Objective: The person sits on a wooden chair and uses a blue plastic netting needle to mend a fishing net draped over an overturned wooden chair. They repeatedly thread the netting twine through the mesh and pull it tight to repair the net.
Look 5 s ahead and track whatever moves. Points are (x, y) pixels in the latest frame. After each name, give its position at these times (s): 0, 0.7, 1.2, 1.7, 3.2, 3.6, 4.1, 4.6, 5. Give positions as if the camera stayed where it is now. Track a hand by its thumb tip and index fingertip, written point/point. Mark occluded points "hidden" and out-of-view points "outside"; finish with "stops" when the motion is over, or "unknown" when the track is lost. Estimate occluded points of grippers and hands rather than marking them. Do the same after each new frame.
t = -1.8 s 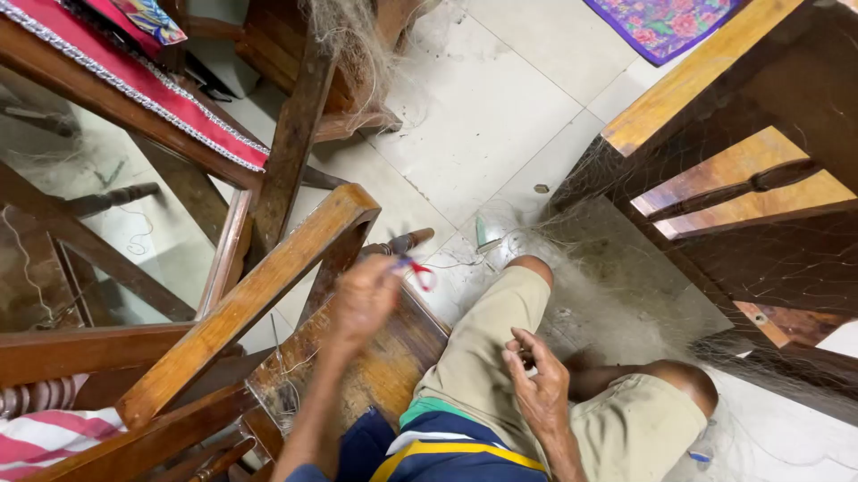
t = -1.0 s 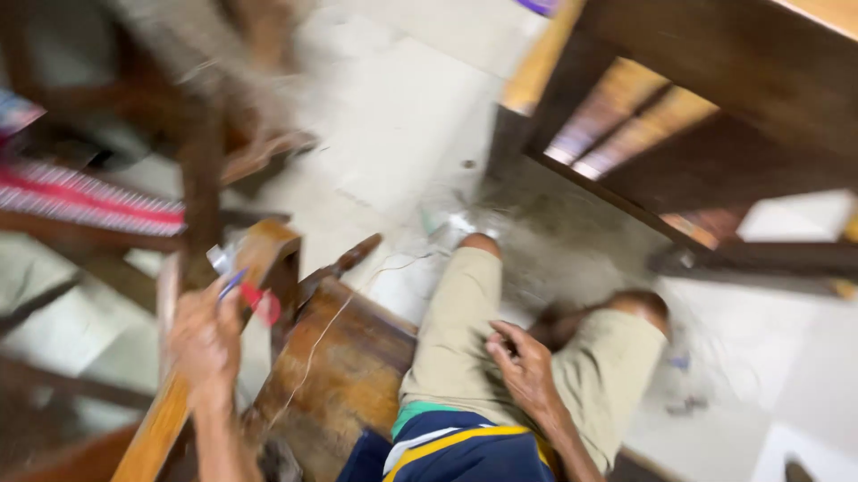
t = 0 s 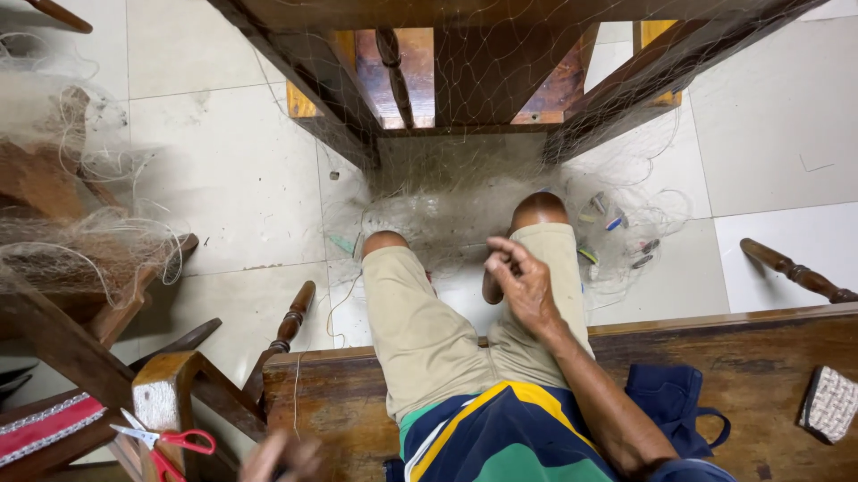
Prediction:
blue plastic netting needle: hidden (424, 257) (422, 265) (434, 264) (416, 145) (394, 154) (385, 165) (401, 192) (436, 198)
clear nylon fishing net: (476, 161) (479, 149) (477, 144) (457, 144) (468, 134) (467, 135) (465, 137) (470, 141) (482, 145)
left hand: (348, 435)/(347, 405) (429, 260)/(429, 250) (426, 273)/(428, 262) (438, 267)/(442, 257) (422, 151)/(416, 138) (398, 166)/(389, 158) (388, 172)/(364, 144) (406, 196)/(387, 171) (427, 214)/(424, 206)
right hand: (491, 264)/(490, 241) (500, 206)/(503, 180) (505, 185)/(507, 164) (512, 298)/(508, 289) (490, 167)/(499, 138) (506, 178)/(512, 152) (514, 184)/(517, 156) (521, 189)/(522, 161) (529, 192)/(530, 163)

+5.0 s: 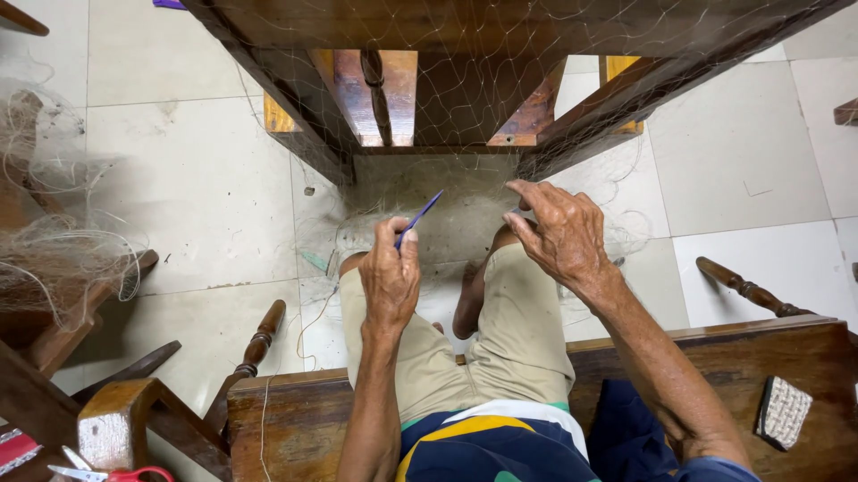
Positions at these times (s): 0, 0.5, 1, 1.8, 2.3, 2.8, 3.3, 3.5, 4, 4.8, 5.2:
blue plastic netting needle: (418, 218) (445, 192) (450, 202) (446, 191) (464, 168) (465, 168) (439, 202) (425, 230) (394, 256) (402, 264) (415, 255)
clear nylon fishing net: (463, 167) (468, 161) (468, 162) (477, 162) (487, 157) (485, 160) (484, 164) (480, 166) (461, 162) (449, 160) (461, 163)
left hand: (409, 234)/(406, 226) (437, 208)/(434, 201) (434, 217)/(437, 208) (425, 204)/(428, 196) (442, 173)/(445, 169) (441, 174)/(447, 169) (415, 214)/(418, 206) (411, 241)/(414, 231) (385, 268)/(388, 260) (391, 276)/(396, 267) (407, 266)/(411, 256)
right hand: (509, 213)/(510, 186) (509, 214)/(512, 186) (511, 213)/(513, 185) (513, 212)/(516, 184) (516, 212)/(520, 185) (518, 213)/(523, 185) (512, 211)/(518, 182) (506, 212)/(511, 179) (462, 205)/(459, 179) (462, 181)/(458, 178) (471, 204)/(467, 202)

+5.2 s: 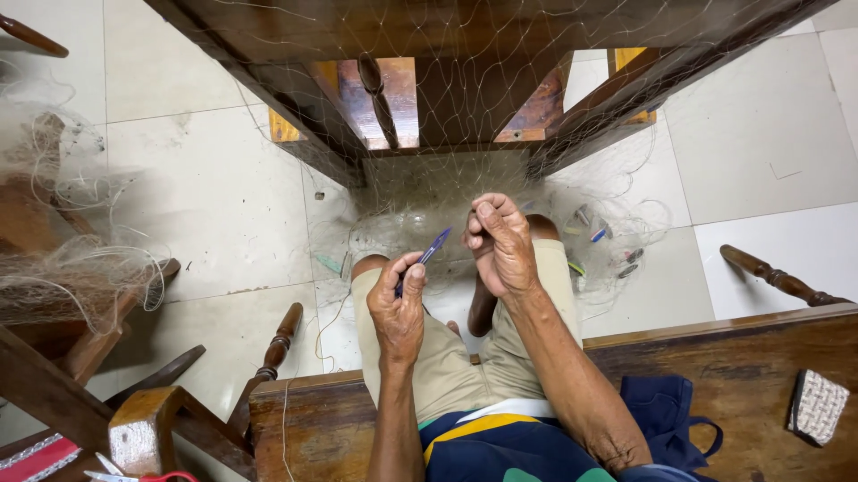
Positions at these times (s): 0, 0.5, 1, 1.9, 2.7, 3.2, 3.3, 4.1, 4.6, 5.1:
blue plastic netting needle: (426, 256) (414, 242) (421, 249) (416, 260) (429, 254) (426, 256) (424, 256) (421, 255) (442, 241) (430, 231)
clear nylon fishing net: (469, 161) (469, 164) (473, 162) (452, 156) (470, 161) (472, 161) (475, 159) (464, 166) (455, 166) (455, 166)
left hand: (419, 267)/(422, 256) (404, 259)/(407, 244) (413, 267)/(417, 254) (407, 275)/(411, 263) (418, 271)/(421, 260) (416, 273)/(418, 261) (415, 273)/(417, 261) (412, 272)/(415, 260) (430, 264)/(437, 252) (414, 255)/(426, 246)
right hand: (481, 202)/(477, 200) (482, 208)/(477, 207) (485, 203)/(480, 198) (462, 167)/(462, 167) (474, 198)/(473, 197) (472, 195)/(470, 195) (470, 195)/(466, 194) (473, 205)/(471, 196) (473, 260)/(470, 233) (474, 238)/(471, 243)

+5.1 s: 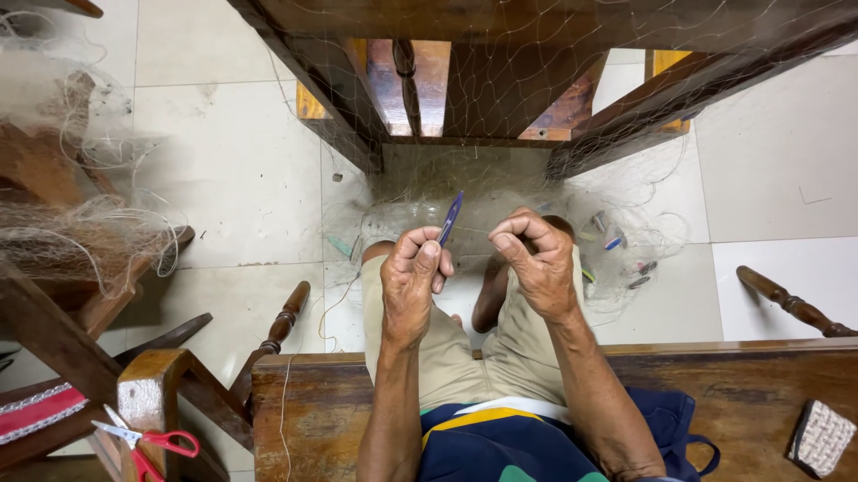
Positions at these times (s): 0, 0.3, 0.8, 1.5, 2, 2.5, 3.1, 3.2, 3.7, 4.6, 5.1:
blue plastic netting needle: (449, 221) (425, 213) (452, 191) (462, 193) (443, 169) (429, 186) (426, 194) (437, 188) (451, 192) (444, 205) (430, 256)
clear nylon fishing net: (480, 161) (480, 161) (480, 161) (480, 161) (480, 161) (472, 149) (466, 147) (469, 146) (473, 151) (474, 155) (487, 156)
left hand: (431, 243)/(443, 235) (416, 235)/(422, 225) (446, 215)/(452, 206) (470, 197)/(477, 192) (461, 175)/(461, 179) (442, 184)/(442, 188) (441, 190)/(441, 194) (447, 187)/(446, 192) (459, 193)/(456, 195) (455, 204)/(459, 200) (443, 254)/(456, 238)
right hand: (494, 232)/(490, 237) (495, 233)/(492, 240) (486, 225)/(489, 230) (478, 198)/(484, 202) (486, 170)/(487, 170) (473, 167)/(474, 159) (479, 170)/(480, 171) (479, 175)/(480, 175) (478, 191)/(478, 191) (480, 199)/(480, 202) (503, 205)/(501, 206)

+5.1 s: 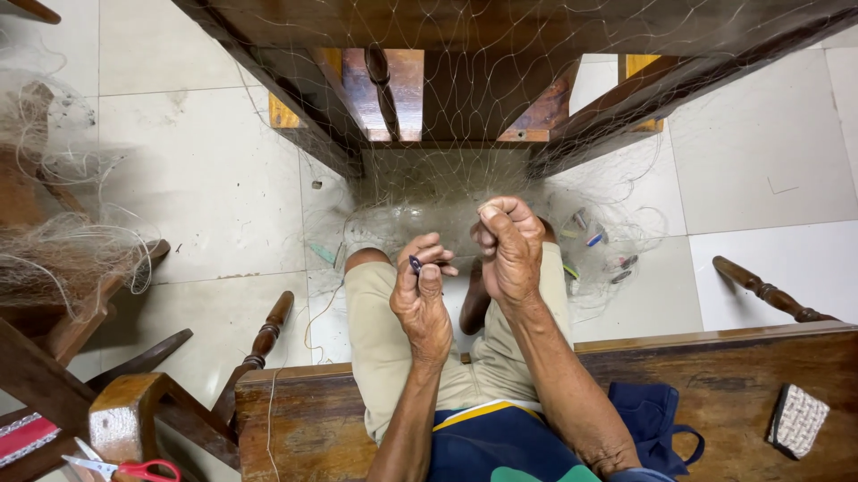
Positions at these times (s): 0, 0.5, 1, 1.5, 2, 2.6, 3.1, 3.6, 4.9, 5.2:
blue plastic netting needle: (416, 265) (454, 273) (422, 253) (423, 240) (454, 268) (438, 252) (443, 257) (454, 259) (468, 270) (465, 273)
clear nylon fishing net: (469, 161) (474, 162) (474, 161) (465, 167) (457, 167) (450, 169) (455, 170) stops
left hand: (429, 262)/(442, 246) (453, 281)/(457, 262) (424, 264)/(436, 250) (424, 259)/(432, 246) (439, 276)/(448, 269) (425, 260)/(438, 255) (431, 260)/(449, 262) (444, 273)/(460, 272) (457, 283)/(463, 278) (453, 286)/(461, 282)
right hand: (487, 210)/(485, 211) (484, 211)/(484, 213) (491, 212)/(492, 214) (491, 211)/(493, 210) (505, 202)/(507, 202) (504, 210)/(509, 212) (503, 204)/(507, 206) (502, 195)/(507, 198) (505, 204)/(512, 211) (506, 204)/(512, 211)

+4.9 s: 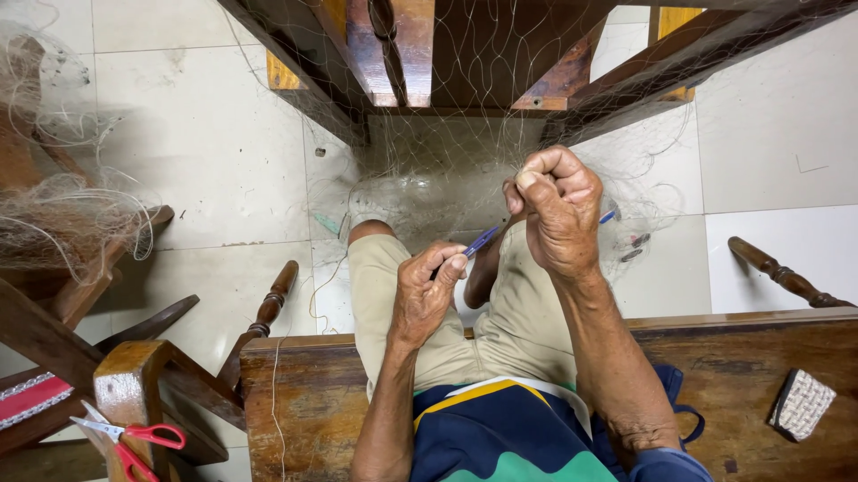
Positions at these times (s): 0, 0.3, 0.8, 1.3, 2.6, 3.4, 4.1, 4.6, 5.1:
blue plastic netting needle: (476, 245) (473, 248) (476, 253) (468, 241) (455, 250) (412, 281) (454, 292) (453, 284) (455, 281)
clear nylon fishing net: (476, 134) (474, 136) (473, 137) (472, 139) (461, 155) stops
left hand: (464, 258)/(471, 252) (460, 260)/(468, 257) (463, 263)/(471, 260) (459, 255)/(466, 248) (442, 263)/(449, 251) (403, 294)/(412, 281) (439, 306)/(449, 292) (439, 308)/(448, 283) (447, 310)/(448, 284)
right hand: (519, 175)/(527, 183) (520, 175)/(527, 183) (524, 182)/(531, 191) (532, 197)/(537, 204) (535, 212)/(536, 216) (550, 197)/(564, 169) (474, 286)/(486, 270) (487, 325)/(488, 323) (462, 338)/(459, 335)

